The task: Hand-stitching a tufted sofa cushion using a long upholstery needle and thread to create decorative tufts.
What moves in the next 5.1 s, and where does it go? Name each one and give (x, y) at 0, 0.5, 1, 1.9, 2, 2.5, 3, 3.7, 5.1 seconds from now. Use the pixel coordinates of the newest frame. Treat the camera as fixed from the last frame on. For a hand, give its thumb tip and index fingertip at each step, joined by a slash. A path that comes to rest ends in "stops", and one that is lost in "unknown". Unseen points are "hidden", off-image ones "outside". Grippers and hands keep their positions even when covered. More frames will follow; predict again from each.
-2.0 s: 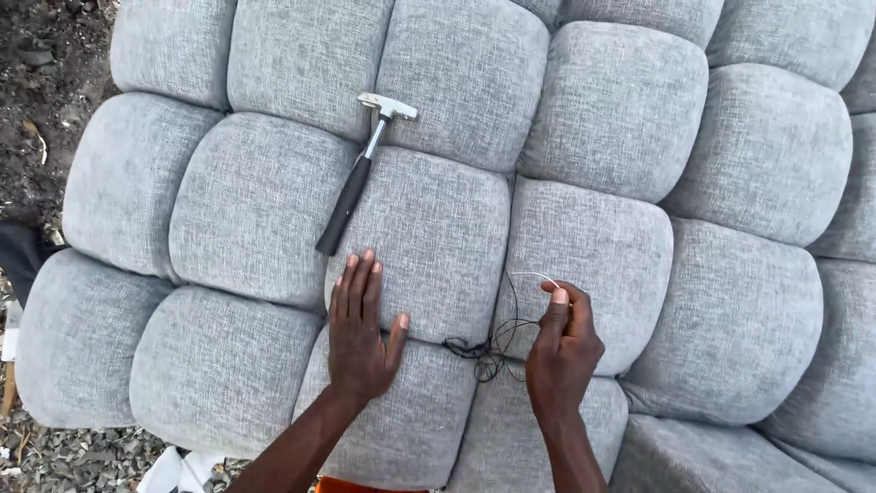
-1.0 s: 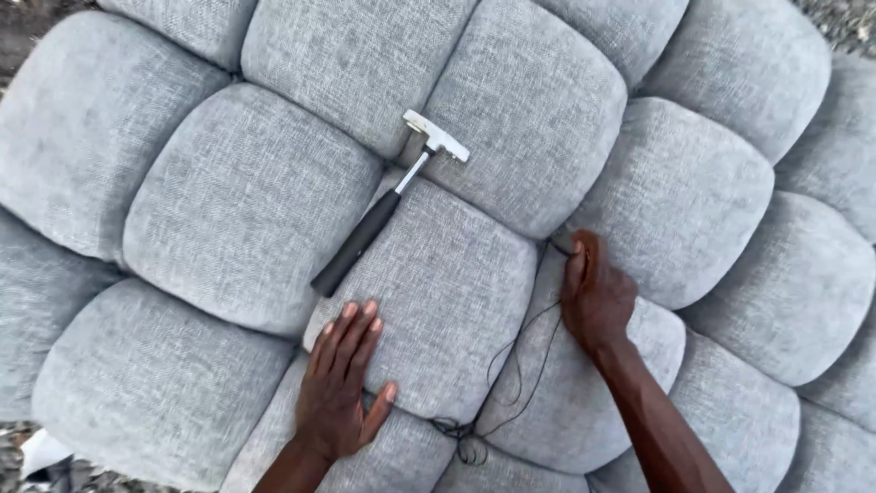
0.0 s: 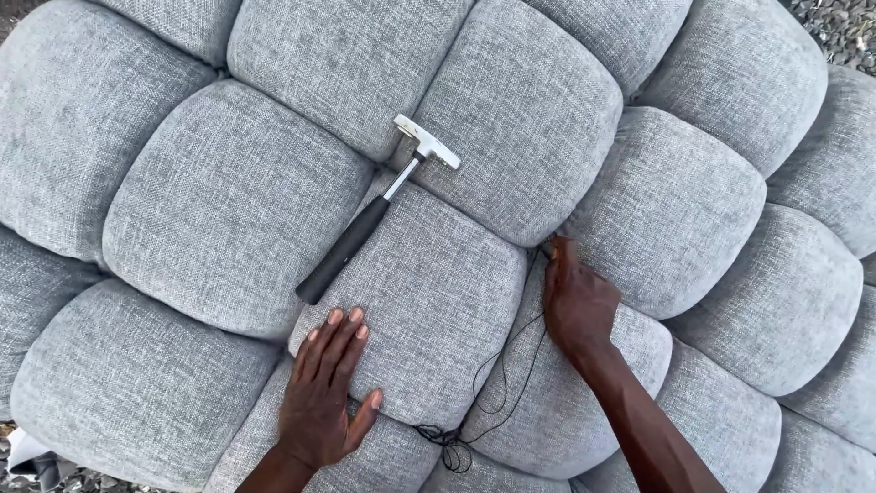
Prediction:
right hand: (552, 257)/(559, 246) (537, 258)/(538, 259) (530, 266)/(531, 264) (535, 264)/(535, 265) (533, 264)/(534, 266) (528, 271)/(533, 281) (528, 279)/(531, 280) (539, 269)/(550, 298) (524, 286)/(523, 299)

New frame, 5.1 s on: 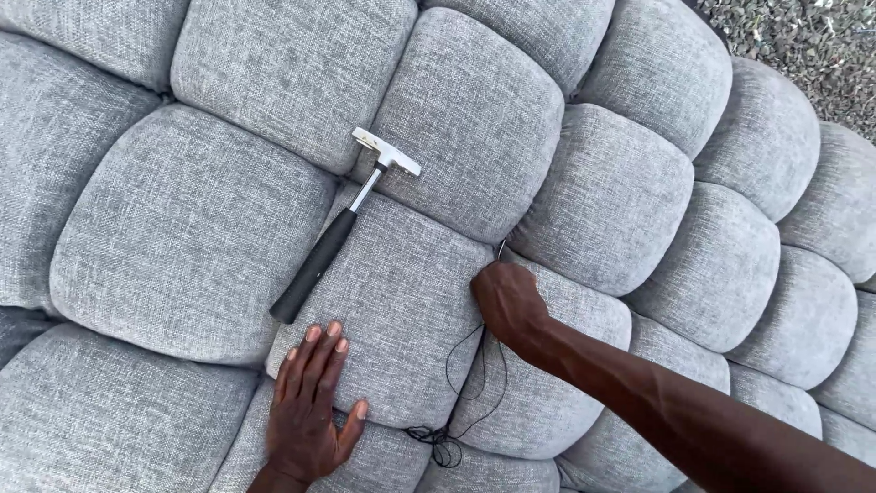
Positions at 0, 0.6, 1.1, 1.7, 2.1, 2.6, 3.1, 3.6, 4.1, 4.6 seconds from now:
curved upholstery needle: (501, 249) (503, 244) (509, 244) (519, 243) (523, 236) (514, 228) (513, 229) (512, 230) (522, 232) (532, 234)
black thread: (468, 392) (464, 385) (461, 382) (473, 376) (486, 375) (483, 375) (471, 406) (468, 404) (472, 406) (493, 357)
left hand: (364, 402)/(342, 344) (364, 401)/(344, 344) (366, 398)/(345, 341) (378, 383)/(362, 337) (510, 246)/(506, 241) (505, 248)/(505, 245) (501, 244)/(506, 236) (500, 244)/(500, 241) (505, 240)/(507, 238) (545, 195)/(545, 196)
right hand: (491, 284)/(491, 296) (500, 264)/(498, 275) (506, 267)/(505, 234) (527, 261)/(532, 252) (571, 268)/(555, 272) (577, 260)/(566, 266) stops

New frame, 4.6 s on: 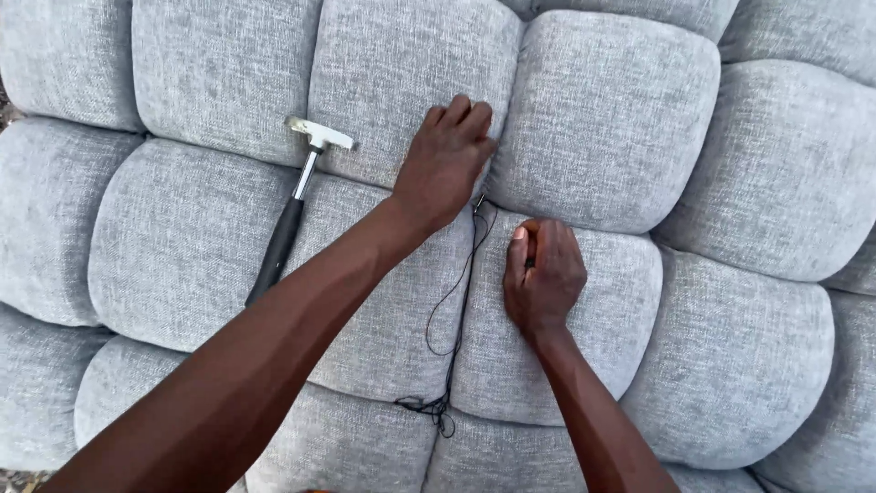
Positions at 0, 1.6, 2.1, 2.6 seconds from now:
curved upholstery needle: (479, 203) hidden hidden outside
black thread: (446, 345) hidden (425, 360) hidden
right hand: (526, 230)/(521, 234) (520, 241)/(516, 250) (444, 490)/(448, 474) outside

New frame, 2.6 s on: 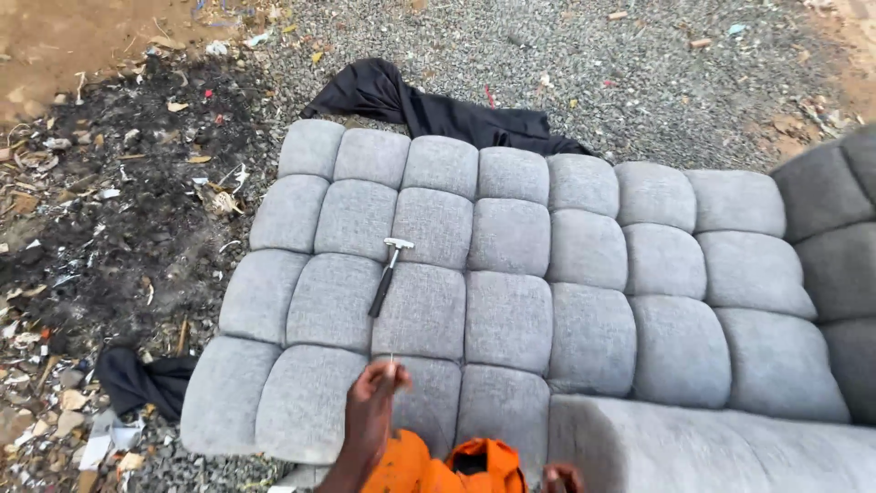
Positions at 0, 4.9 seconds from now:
curved upholstery needle: (391, 363) (400, 319)
left hand: (390, 369)/(400, 367) (480, 157)/(491, 159)
right hand: (550, 471)/(548, 467) (349, 221)/(356, 230)

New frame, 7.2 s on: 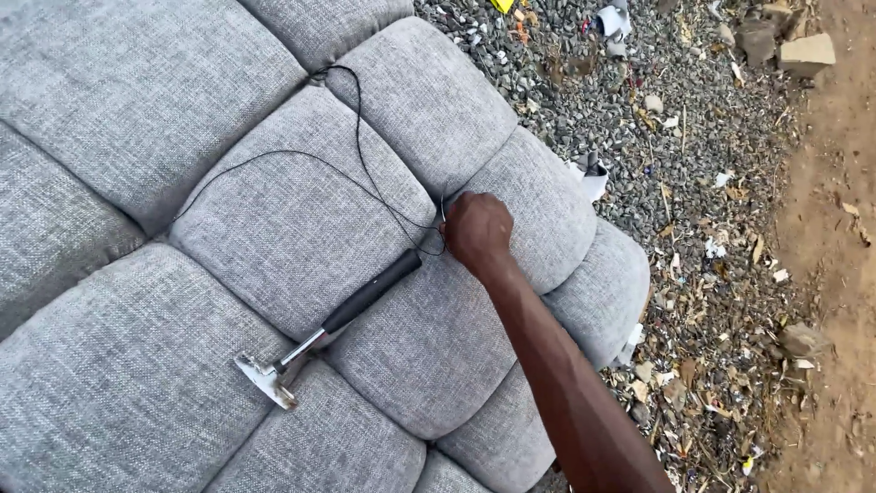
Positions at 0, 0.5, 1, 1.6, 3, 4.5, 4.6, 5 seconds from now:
curved upholstery needle: (443, 210) (298, 337) outside outside (61, 261) (48, 256) (50, 257) (84, 242)
black thread: (367, 185) (151, 171) (83, 256) (119, 282) (209, 256) (153, 247) (155, 248) (172, 244)
right hand: (453, 223)/(462, 229) (300, 302)/(309, 301) outside outside (81, 282)/(81, 261) (73, 264)/(72, 253) (74, 265)/(75, 255) (115, 254)/(105, 241)

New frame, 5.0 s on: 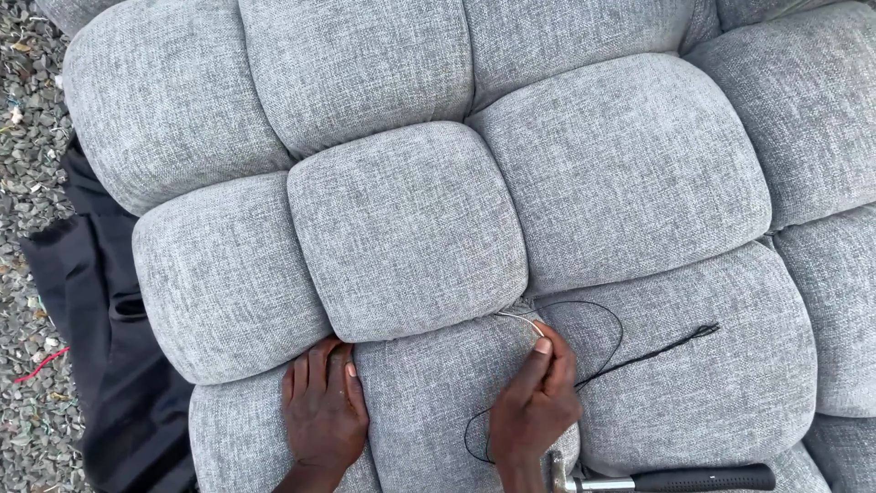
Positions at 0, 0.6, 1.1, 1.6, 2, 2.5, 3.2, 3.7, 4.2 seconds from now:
curved upholstery needle: (524, 319) (553, 365) (525, 319) (535, 323) (537, 327) (535, 318) (542, 329) (548, 328) (556, 308)
black thread: (602, 370) (621, 389) (616, 382) (622, 390) (634, 395) (556, 418) (579, 422) (582, 426) (587, 409)
left hand: (352, 366)/(346, 339) (364, 369)/(359, 343) (363, 358)/(358, 333) (370, 355)/(367, 330) (376, 355)/(375, 331) (371, 353)/(368, 327) (385, 349)/(382, 325) (389, 352)/(387, 328) (389, 361)/(385, 339)
right hand: (545, 344)/(537, 324) (557, 393)/(547, 371) (542, 343)/(539, 327) (554, 337)/(538, 320) (561, 332)/(542, 321) (555, 322)/(564, 337) (558, 333)/(571, 358) (569, 333)/(586, 353) (573, 309)/(584, 325)

